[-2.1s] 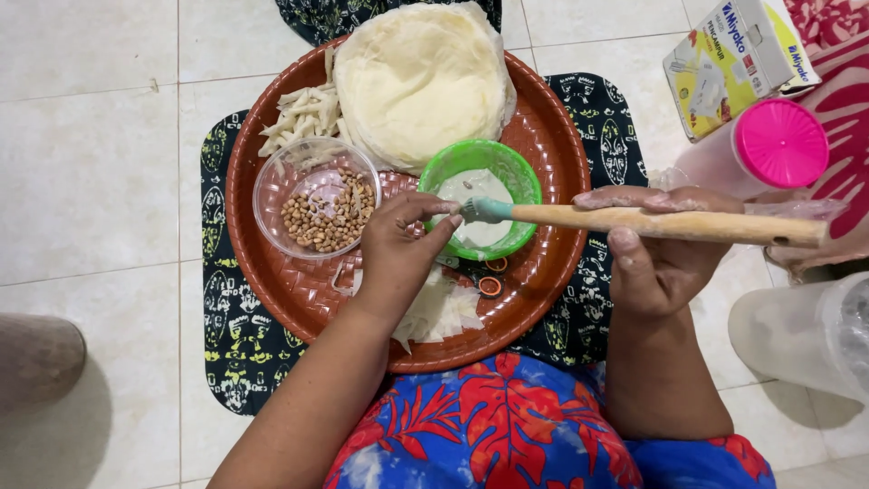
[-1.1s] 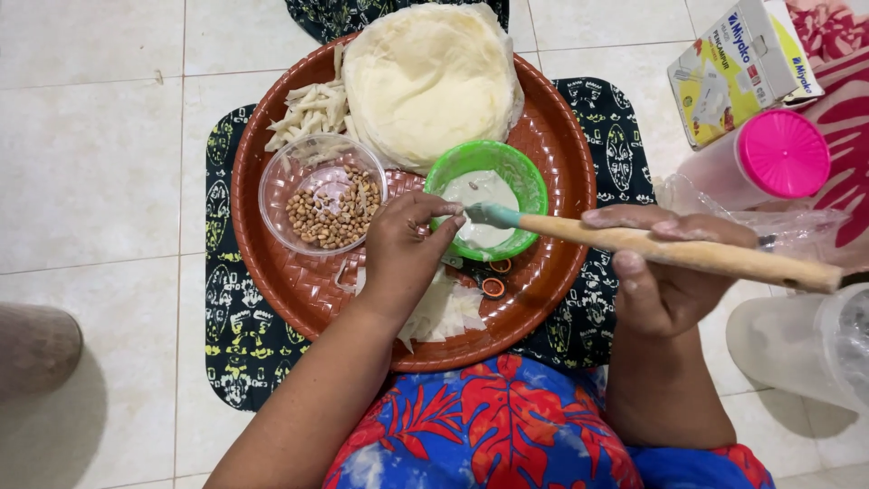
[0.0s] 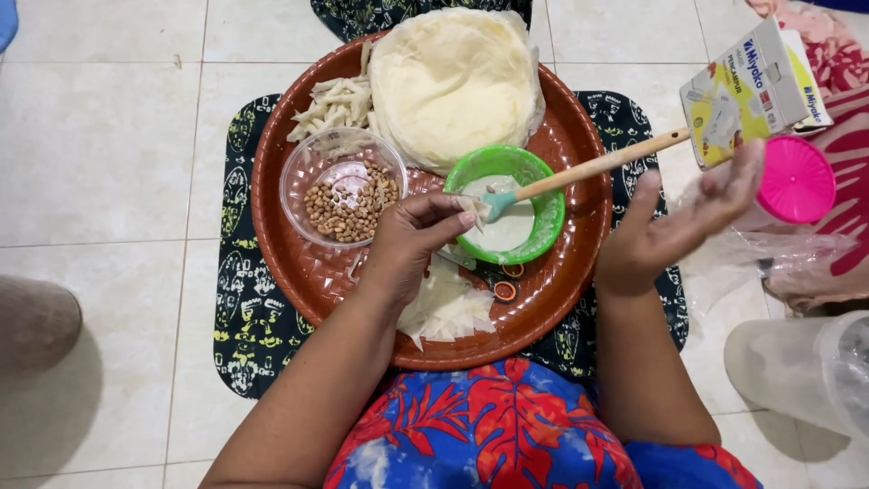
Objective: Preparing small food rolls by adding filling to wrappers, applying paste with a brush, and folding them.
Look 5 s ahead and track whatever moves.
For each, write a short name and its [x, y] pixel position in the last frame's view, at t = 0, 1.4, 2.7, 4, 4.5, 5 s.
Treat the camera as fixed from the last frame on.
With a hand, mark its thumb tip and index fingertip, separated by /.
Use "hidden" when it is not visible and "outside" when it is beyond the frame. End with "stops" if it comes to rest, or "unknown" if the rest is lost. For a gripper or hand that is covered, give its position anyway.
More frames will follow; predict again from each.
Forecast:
small pastry wrapper roll: [474, 211] [478, 221] [487, 231] [492, 232] [495, 234] [497, 236]
left hand: [474, 222]/[468, 205] [489, 234]/[470, 195] [486, 238]/[475, 195] [491, 241]/[487, 218] stops
right hand: [655, 165]/[752, 155] [487, 225]/[490, 221] [498, 229]/[498, 229] [494, 242]/[500, 233] [496, 236]/[512, 232] [495, 234]/[503, 238]

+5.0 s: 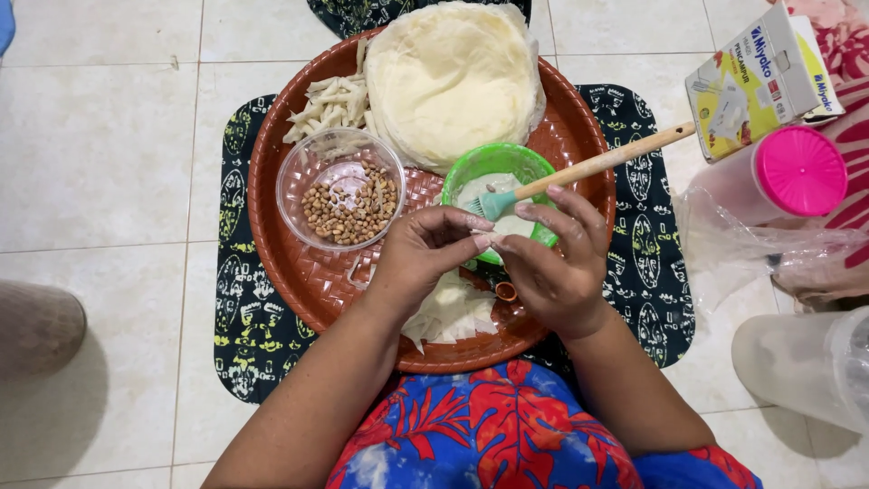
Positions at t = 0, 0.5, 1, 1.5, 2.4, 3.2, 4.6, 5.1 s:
small pastry wrapper roll: [496, 236] [496, 232] [303, 98] hidden hidden hidden hidden hidden
small pastry wrapper roll: hidden hidden [375, 286] [375, 286] [380, 277] [389, 282] [456, 193] [453, 191]
left hand: [489, 245]/[484, 224] [484, 241]/[477, 222] [290, 113]/[288, 104] [323, 173]/[331, 198] [383, 293]/[378, 286] [386, 298]/[386, 289] [442, 211]/[440, 192] [439, 213]/[435, 191]
right hand: [493, 234]/[501, 239] [509, 235]/[530, 221] [516, 232]/[526, 217] [451, 296]/[429, 289] [407, 236]/[397, 230] [342, 179]/[341, 184] [474, 203]/[470, 205] [462, 209]/[464, 213]

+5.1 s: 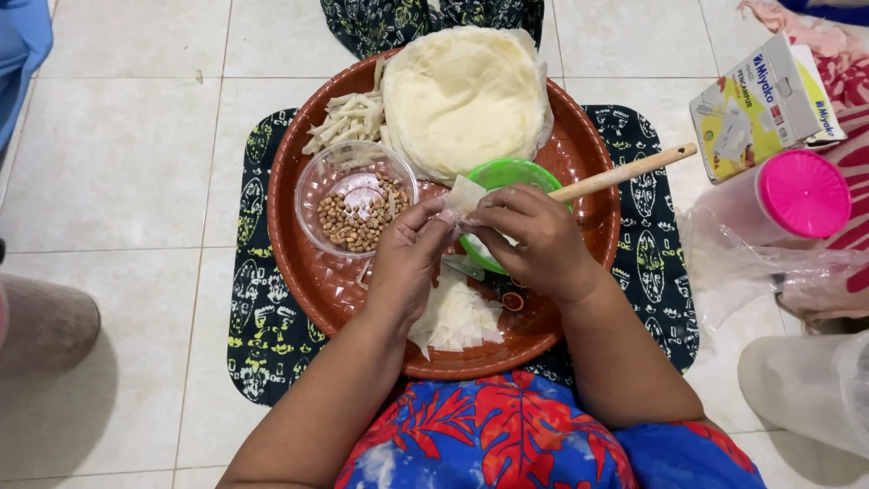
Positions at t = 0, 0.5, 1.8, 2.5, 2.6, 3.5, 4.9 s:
left hand: [449, 222]/[446, 201] [452, 227]/[447, 199] [452, 231]/[443, 198] [456, 231]/[444, 200] [456, 232]/[444, 198] [464, 238]/[454, 193] [445, 229]/[444, 190]

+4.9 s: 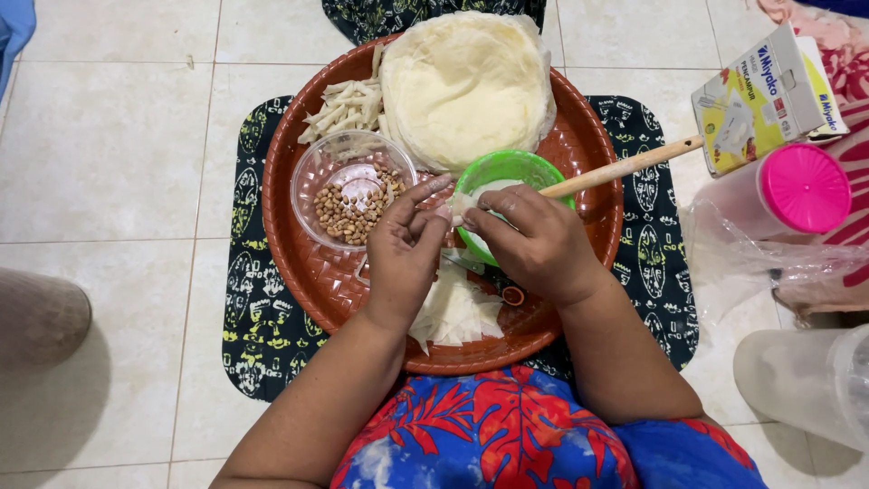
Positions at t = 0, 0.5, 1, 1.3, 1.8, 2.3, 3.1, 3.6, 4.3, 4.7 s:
wooden-handled teal pastry brush: [596, 177] [596, 177] [596, 177] [596, 177] [596, 177] [596, 177] [615, 209] [691, 265] [687, 284] [696, 284]
small pastry wrapper roll: [459, 208] [460, 208] [472, 216] [469, 218] [468, 220] [463, 209] [476, 203] [489, 212] [492, 213] [495, 219]
left hand: [444, 223]/[443, 182] [460, 225]/[440, 181] [466, 236]/[453, 184] [461, 228]/[441, 174] [474, 232]/[458, 192] [470, 220]/[462, 210] [487, 212]/[474, 200] [488, 225]/[482, 196] [491, 228]/[489, 203] [494, 233]/[494, 206]
right hand: [473, 209]/[473, 214] [478, 218]/[470, 211] [483, 216]/[483, 210] [481, 217]/[478, 217] [482, 226]/[483, 222] [503, 218]/[501, 207] [597, 203]/[608, 195] [685, 267]/[719, 253] [665, 285]/[697, 270] [675, 286]/[715, 271]

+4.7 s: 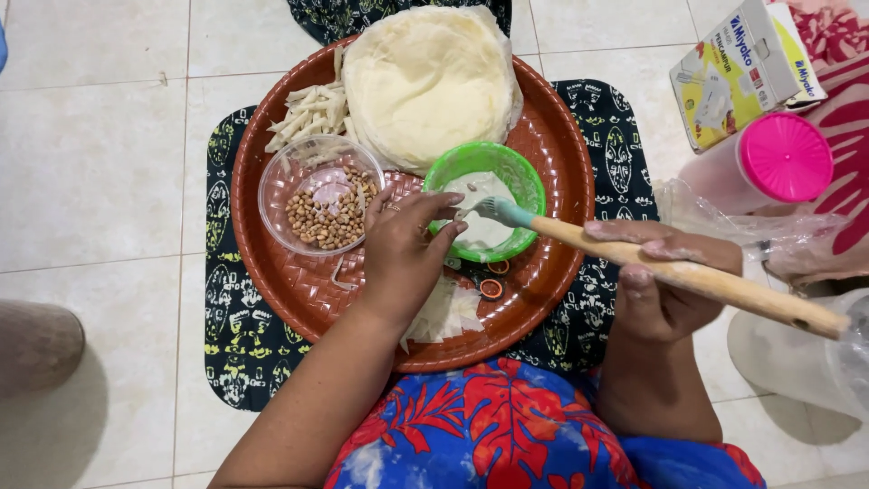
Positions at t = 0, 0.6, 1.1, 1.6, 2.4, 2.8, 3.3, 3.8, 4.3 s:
wooden-handled teal pastry brush: [649, 264] [636, 261] [585, 191] [555, 173] stops
small pastry wrapper roll: [460, 213] [458, 213] [457, 215] [450, 212] [455, 218] [450, 219] [447, 227] [449, 227] [459, 220]
left hand: [461, 228]/[459, 201] [462, 225]/[454, 198] [458, 223]/[442, 183] [449, 217]/[434, 179] [460, 226]/[440, 182] [463, 230]/[441, 182] [467, 244]/[445, 192] stops
right hand: [632, 267]/[670, 249] [614, 258]/[639, 247] [579, 185]/[590, 171] [596, 172]/[625, 139] [465, 214]/[468, 205] [460, 225]/[463, 220] [458, 232]/[457, 225] [452, 236]/[454, 228] [465, 217]/[465, 219]

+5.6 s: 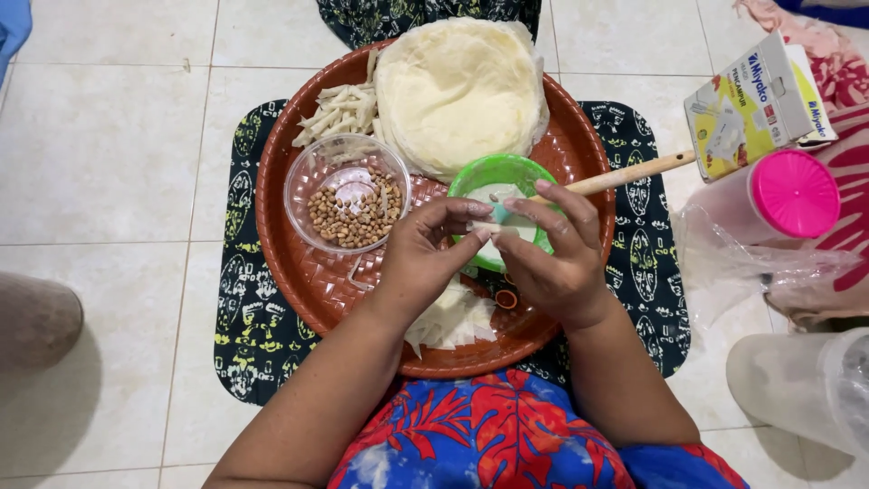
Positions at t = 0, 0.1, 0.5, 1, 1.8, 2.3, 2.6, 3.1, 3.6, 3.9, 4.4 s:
small pastry wrapper roll: [497, 230] [500, 228] [493, 225] [331, 103] hidden hidden hidden hidden hidden hidden hidden
small square pastry wrapper: hidden hidden hidden hidden hidden hidden [455, 282] [449, 286] [434, 286] [442, 298] [443, 301]
clear plastic tub of peanuts: [346, 193] [346, 193] [346, 193] [346, 193] [346, 193] [346, 193] [346, 193] [346, 193] [346, 193] [346, 193] [371, 214]
left hand: [493, 236]/[486, 208] [494, 235]/[486, 209] [486, 234]/[482, 213] [325, 109]/[317, 97] [412, 233]/[413, 220] [412, 258]/[418, 244] [437, 289]/[436, 269] [434, 295]/[427, 285] [428, 298]/[425, 270] [440, 313]/[445, 301] [439, 314]/[444, 303]
right hand: [494, 229]/[494, 238] [496, 231]/[502, 238] [533, 210]/[538, 211] [518, 220]/[517, 209] [451, 304]/[433, 292] [469, 317]/[445, 298] [460, 304]/[452, 250] [468, 280]/[468, 269] [443, 282]/[435, 268] [417, 219]/[391, 227] [406, 212]/[381, 222]

